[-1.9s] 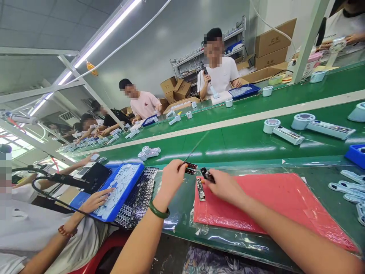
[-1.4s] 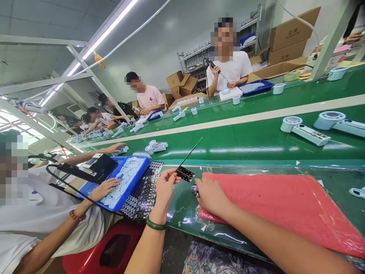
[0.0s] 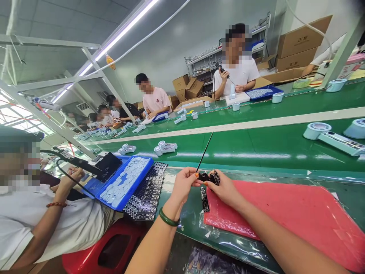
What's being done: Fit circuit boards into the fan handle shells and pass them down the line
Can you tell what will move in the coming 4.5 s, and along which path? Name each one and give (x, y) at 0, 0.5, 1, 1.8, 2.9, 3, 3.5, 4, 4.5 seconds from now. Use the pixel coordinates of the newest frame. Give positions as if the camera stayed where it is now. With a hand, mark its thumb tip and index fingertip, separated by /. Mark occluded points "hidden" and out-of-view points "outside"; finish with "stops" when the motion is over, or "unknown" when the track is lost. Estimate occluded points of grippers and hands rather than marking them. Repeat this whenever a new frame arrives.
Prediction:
bunch of small black circuit boards: (210, 177) (206, 179) (196, 198) (245, 192) stops
black circuit board panel: (147, 199) (147, 199) (147, 190) (173, 196) (193, 208) (193, 208) (193, 197) (194, 202) (204, 196)
thin black panel edge strip: (205, 152) (190, 157) (179, 177) stops
thin black panel edge strip: hidden hidden hidden hidden (200, 177) (201, 178) (206, 173) (206, 172) (213, 168)
left hand: (200, 173)/(199, 173) (186, 170)/(187, 173) (164, 198)/(159, 190) (176, 200)/(173, 181) (198, 182)/(196, 184) (199, 180)/(197, 183) (204, 174)/(204, 178) (202, 181)/(200, 190) (201, 179)/(202, 181)
right hand: (207, 180)/(211, 178) (204, 183)/(208, 181) (207, 198)/(203, 195) (203, 183)/(200, 174) (199, 192)/(197, 193) (198, 196)/(195, 194) (207, 184)/(209, 192) (210, 189)/(209, 191) (206, 185)/(204, 183)

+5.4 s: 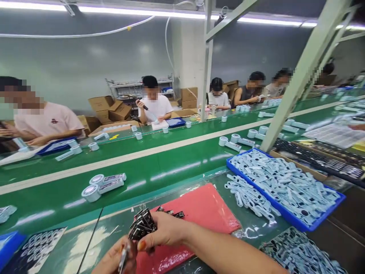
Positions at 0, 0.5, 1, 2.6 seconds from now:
bunch of small black circuit boards: (171, 214) (171, 214) (171, 214) (149, 239)
black circuit board panel: (140, 227) (149, 225) (146, 242) (167, 205)
thin black panel edge strip: (147, 216) (144, 227) (149, 190) (96, 244)
left hand: (128, 242)/(127, 250) (135, 240)/(134, 247) (126, 250)/(123, 259) (134, 253)/(141, 249)
right hand: (136, 252)/(138, 236) (139, 248)/(143, 228) (139, 267)/(145, 248) (166, 214)/(161, 200)

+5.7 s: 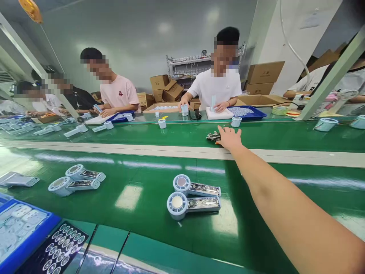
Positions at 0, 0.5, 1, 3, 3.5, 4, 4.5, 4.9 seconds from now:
thin black panel edge strip: (87, 249) (87, 249) (87, 249) outside hidden hidden hidden hidden
thin black panel edge strip: (120, 253) (120, 253) (120, 253) outside hidden hidden hidden hidden
light blue fan handle shell: (193, 204) (193, 204) (193, 204) (193, 204) (193, 204) (193, 204) (249, 202) (264, 213)
right hand: (216, 141)/(219, 127) (216, 143)/(220, 143) (232, 154)/(228, 153) unknown

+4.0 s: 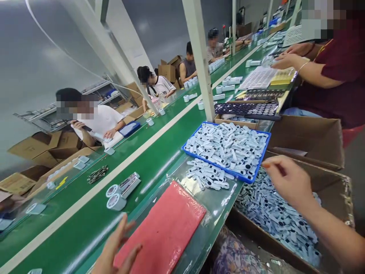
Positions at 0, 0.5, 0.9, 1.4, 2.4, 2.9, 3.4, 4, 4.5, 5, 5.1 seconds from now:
light blue fan handle shell: (124, 194) (133, 189) (133, 188) (145, 256) outside outside outside (126, 179) stops
light blue fan handle shell: (123, 185) (123, 185) (123, 185) (123, 185) (123, 185) (123, 185) (123, 185) (140, 170) (134, 195) outside outside
light blue handle cover with black oval: hidden (223, 188) (185, 220) (189, 227) (166, 257) (168, 270) (158, 260) hidden hidden (136, 184) (136, 184)
light blue handle cover with black oval: hidden hidden hidden hidden hidden hidden hidden (199, 194) (180, 216) (164, 238) (141, 265)
right hand: (265, 162)/(263, 163) (222, 194)/(220, 186) (184, 219)/(180, 222) (190, 230)/(183, 227) (158, 271)/(151, 259) outside/(153, 272) (175, 248)/(168, 236) (203, 202)/(202, 195) (191, 214)/(180, 214) (174, 228)/(172, 224) (158, 245)/(157, 234)

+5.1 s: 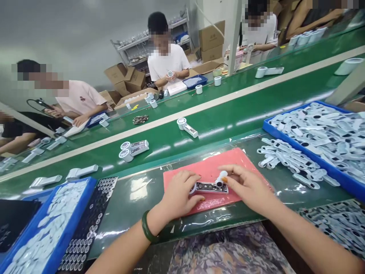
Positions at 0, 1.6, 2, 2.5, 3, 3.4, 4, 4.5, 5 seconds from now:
light blue fan handle shell: (205, 187) (212, 193) (234, 127) (229, 106) (234, 112) stops
light blue fan handle shell: (134, 151) (134, 151) (134, 151) (134, 151) (147, 144) (167, 153) (195, 182) (204, 195) (212, 199)
light blue handle cover with black oval: (221, 179) (215, 193) (244, 126) (232, 108) (237, 114) stops
light blue handle cover with black oval: hidden hidden hidden (276, 151) (225, 179) (230, 180) (210, 182) (212, 191) (212, 195)
left hand: (204, 197)/(203, 179) (202, 198)/(206, 190) (215, 135)/(221, 133) (219, 113)/(228, 104) (149, 151)/(147, 146) (164, 158)/(166, 152) (205, 187)/(206, 181) (208, 200)/(209, 193) (206, 200)/(210, 192)
right hand: (223, 177)/(219, 170) (208, 201)/(202, 186) (283, 159)/(284, 150) (279, 157)/(276, 159) (231, 182)/(226, 175) (237, 183)/(233, 181) (213, 183)/(208, 182) (213, 196)/(207, 184) (214, 198)/(207, 189)

